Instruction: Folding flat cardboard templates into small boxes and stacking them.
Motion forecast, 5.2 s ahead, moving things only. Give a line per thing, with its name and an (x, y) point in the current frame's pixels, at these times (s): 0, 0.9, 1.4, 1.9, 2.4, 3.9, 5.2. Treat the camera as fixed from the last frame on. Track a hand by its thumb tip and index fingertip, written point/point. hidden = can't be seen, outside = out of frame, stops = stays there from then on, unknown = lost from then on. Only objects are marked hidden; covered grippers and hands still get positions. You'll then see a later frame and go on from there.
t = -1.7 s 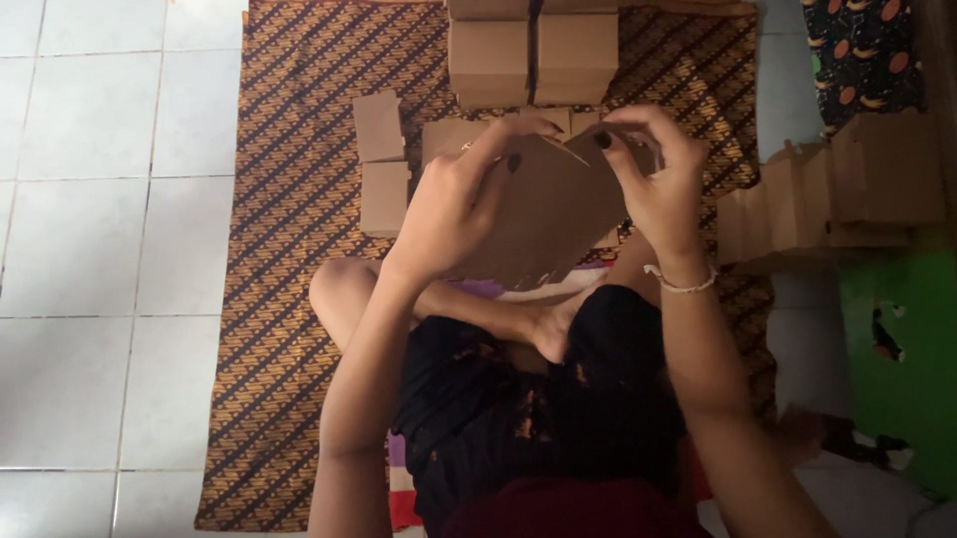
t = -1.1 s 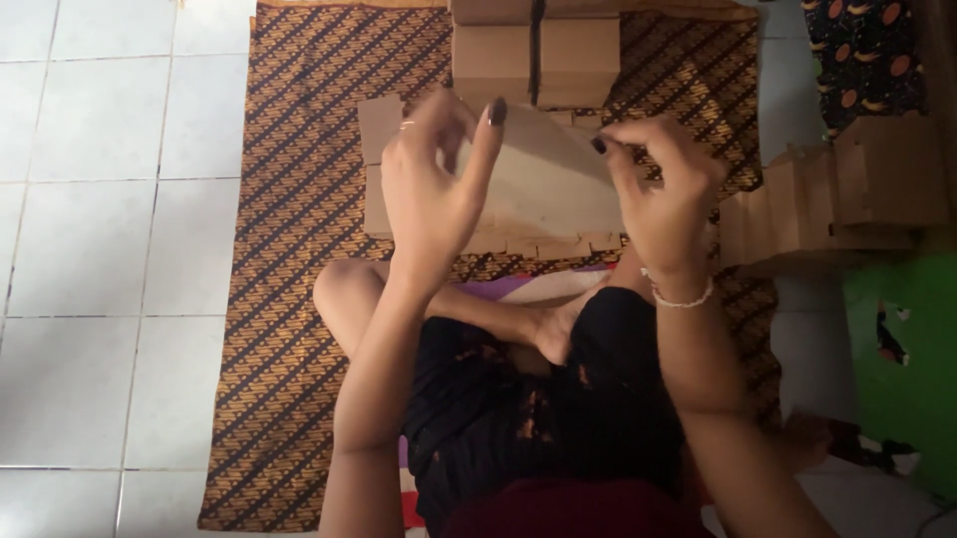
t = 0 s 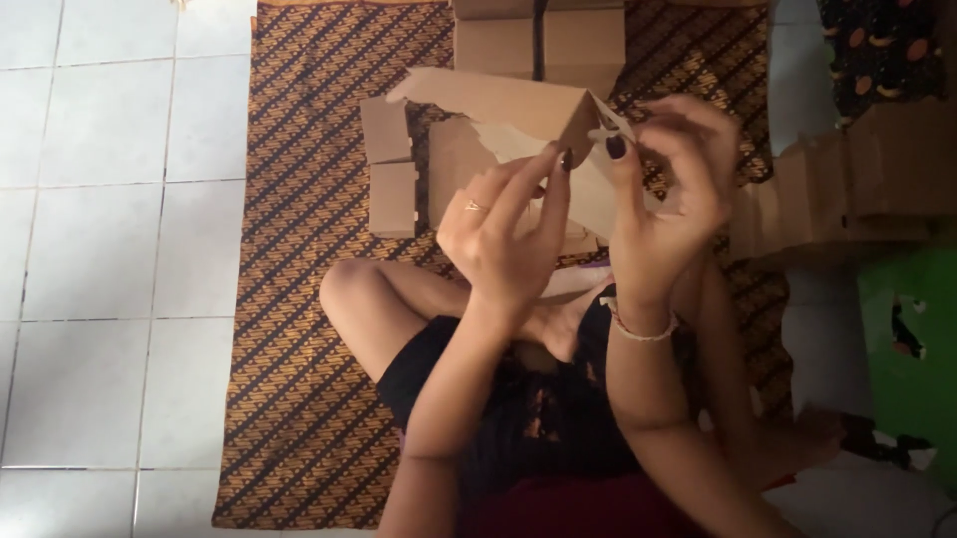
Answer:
brown cardboard box template: (531, 138) (525, 148) (521, 159) (521, 160) (515, 159) (498, 169) (513, 167)
left hand: (549, 161)/(547, 149) (563, 171)/(568, 150) (562, 173)/(568, 156) (561, 174)/(571, 156) (557, 169)/(564, 153) (560, 174)/(567, 152) (557, 181)/(546, 155)
right hand: (611, 139)/(623, 136) (602, 142)/(611, 147) (600, 141)/(603, 143) (598, 143)/(603, 149) (590, 148)/(595, 150) (585, 144)/(585, 148) (603, 148)/(616, 117)

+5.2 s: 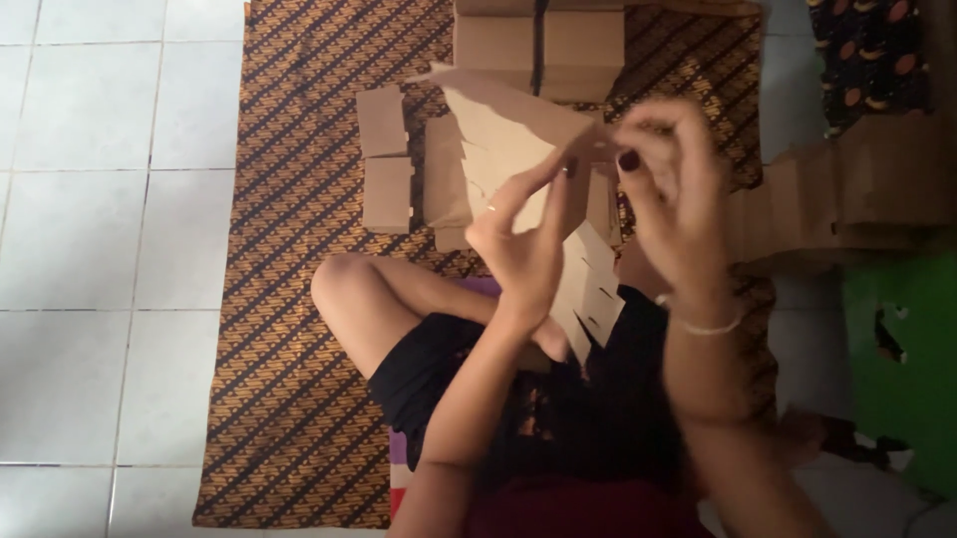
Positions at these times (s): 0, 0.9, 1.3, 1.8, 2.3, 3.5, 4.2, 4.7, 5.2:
brown cardboard box template: (523, 164) (554, 183) (546, 190) (529, 194) (529, 189) (521, 199) (529, 205) (521, 213) (522, 201)
left hand: (566, 180)/(558, 153) (435, 169)/(482, 153) (522, 176)/(539, 158) (567, 184)/(577, 170) (580, 190)/(595, 187) (579, 185)/(592, 172) (585, 203)/(602, 210) (585, 206)/(606, 198) (576, 205)/(598, 201)
right hand: (617, 148)/(630, 117) (628, 192)/(607, 101) (621, 208)/(587, 150) (562, 166)/(564, 154) (577, 133)/(577, 135) (604, 158)/(601, 154) (605, 165)/(603, 163) (614, 153)/(599, 144) (613, 167)/(612, 173)

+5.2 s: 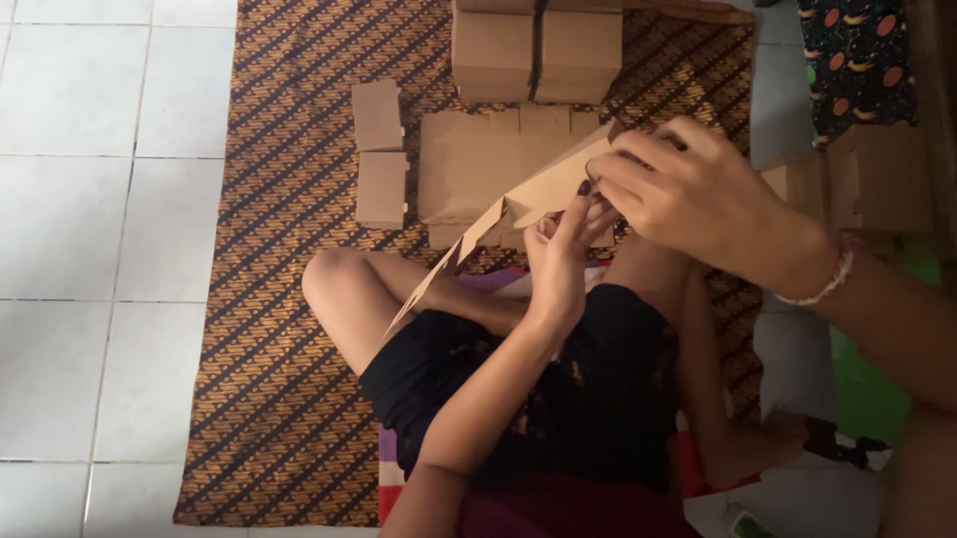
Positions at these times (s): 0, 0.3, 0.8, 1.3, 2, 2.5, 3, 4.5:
brown cardboard box template: (526, 197) (527, 181) (530, 181) (504, 149) (481, 133) (499, 165) (531, 140) (526, 168)
left hand: (580, 203)/(601, 200) (580, 198)/(594, 197) (569, 191)/(572, 192) (438, 179)/(447, 186) (345, 192)/(354, 179) (312, 201)/(365, 172) (413, 202)/(470, 177) (579, 185)/(552, 195)
right hand: (621, 165)/(619, 171) (634, 189)/(604, 169) (652, 179)/(626, 176) (652, 169)/(650, 112) (596, 164)/(598, 153) (622, 155)/(635, 154) (653, 131)/(665, 136) (648, 120)/(659, 132)

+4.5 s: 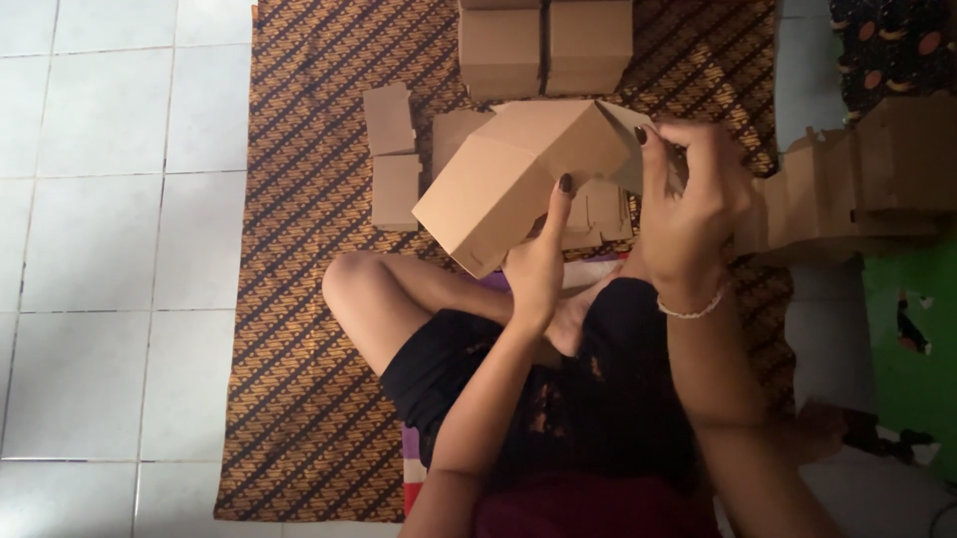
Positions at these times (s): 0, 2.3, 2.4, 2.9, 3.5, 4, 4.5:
brown cardboard box template: (523, 172) (512, 179) (512, 180) (511, 187) (524, 190) (513, 178) (497, 165)
left hand: (578, 186)/(556, 195) (543, 217)/(559, 180) (540, 215)/(559, 181) (582, 218)/(568, 197) (595, 221)/(603, 212) (571, 199)/(562, 174) (517, 176)/(528, 177)
right hand: (644, 116)/(656, 128) (601, 154)/(603, 156) (598, 155)/(602, 159) (593, 160)/(594, 164) (582, 173)/(581, 175) (600, 208)/(558, 172) (676, 182)/(662, 143)

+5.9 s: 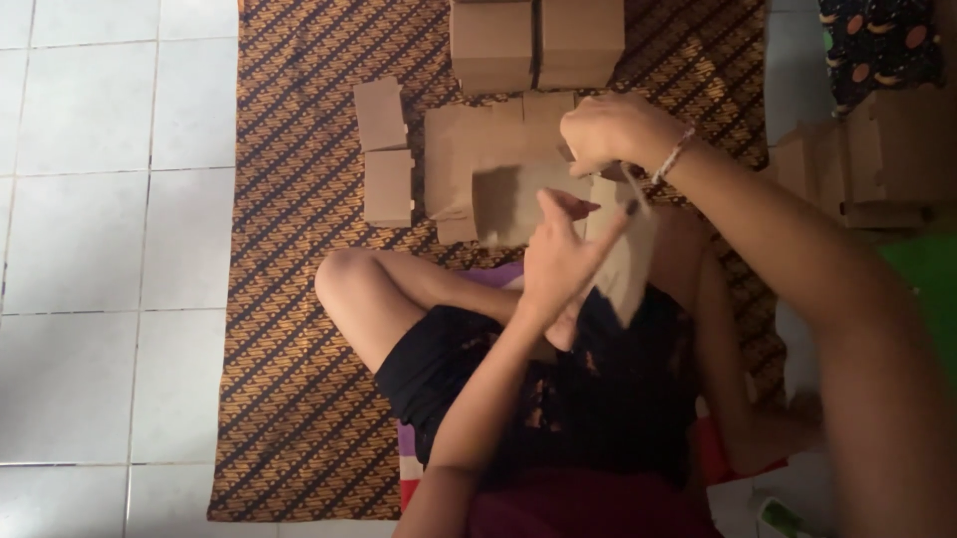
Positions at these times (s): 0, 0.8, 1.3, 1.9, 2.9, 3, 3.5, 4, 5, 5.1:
brown cardboard box template: (583, 217) (565, 159) (548, 149) (546, 171) (542, 172) (542, 172) (538, 172) (539, 172) (537, 164) (531, 164)
left hand: (625, 216)/(576, 211) (599, 220)/(583, 222) (600, 196)/(614, 202) (573, 174)/(589, 171) (571, 170)/(587, 162) (569, 171)/(589, 167) (561, 167)/(586, 168) (567, 175)/(583, 155) (569, 171)/(571, 164) (571, 163)/(562, 160)
right hand: (588, 174)/(607, 161) (599, 139)/(611, 149) (603, 119)/(610, 130) (618, 149)/(618, 156) (616, 152)/(612, 156) (616, 152)/(610, 156) (609, 147)/(610, 154) (607, 153)/(614, 150) (611, 150)/(609, 157) (594, 167)/(607, 176)

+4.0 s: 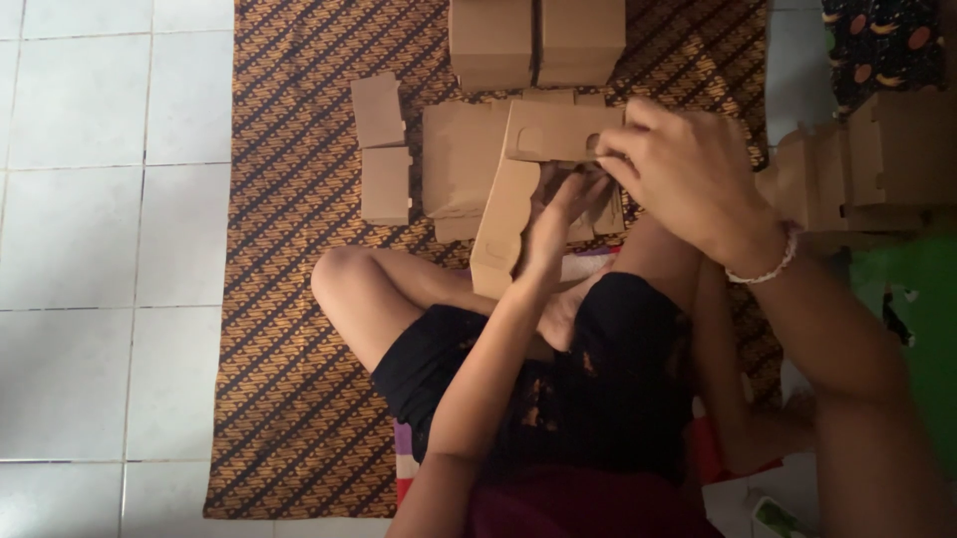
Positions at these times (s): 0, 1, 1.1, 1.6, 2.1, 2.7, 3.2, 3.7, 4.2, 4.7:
brown cardboard box template: (541, 172) (540, 164) (534, 163) (520, 135) (545, 124) (575, 133) (537, 154) (545, 155) (553, 163) (542, 164)
left hand: (569, 175)/(586, 155) (573, 171)/(574, 164) (574, 163)/(565, 160) (544, 145)/(539, 145) (466, 157)/(477, 137) (438, 165)/(449, 157) (382, 193)/(444, 139) (502, 158)/(528, 145) (529, 164)/(539, 160) (552, 175)/(542, 153)
right hand: (610, 153)/(618, 151) (615, 151)/(613, 157) (598, 168)/(611, 177) (631, 170)/(606, 145) (631, 140)/(661, 102) (648, 106)/(654, 66) (625, 94)/(633, 81) (620, 106)/(621, 94) (619, 114)/(622, 106) (611, 127)/(613, 116)

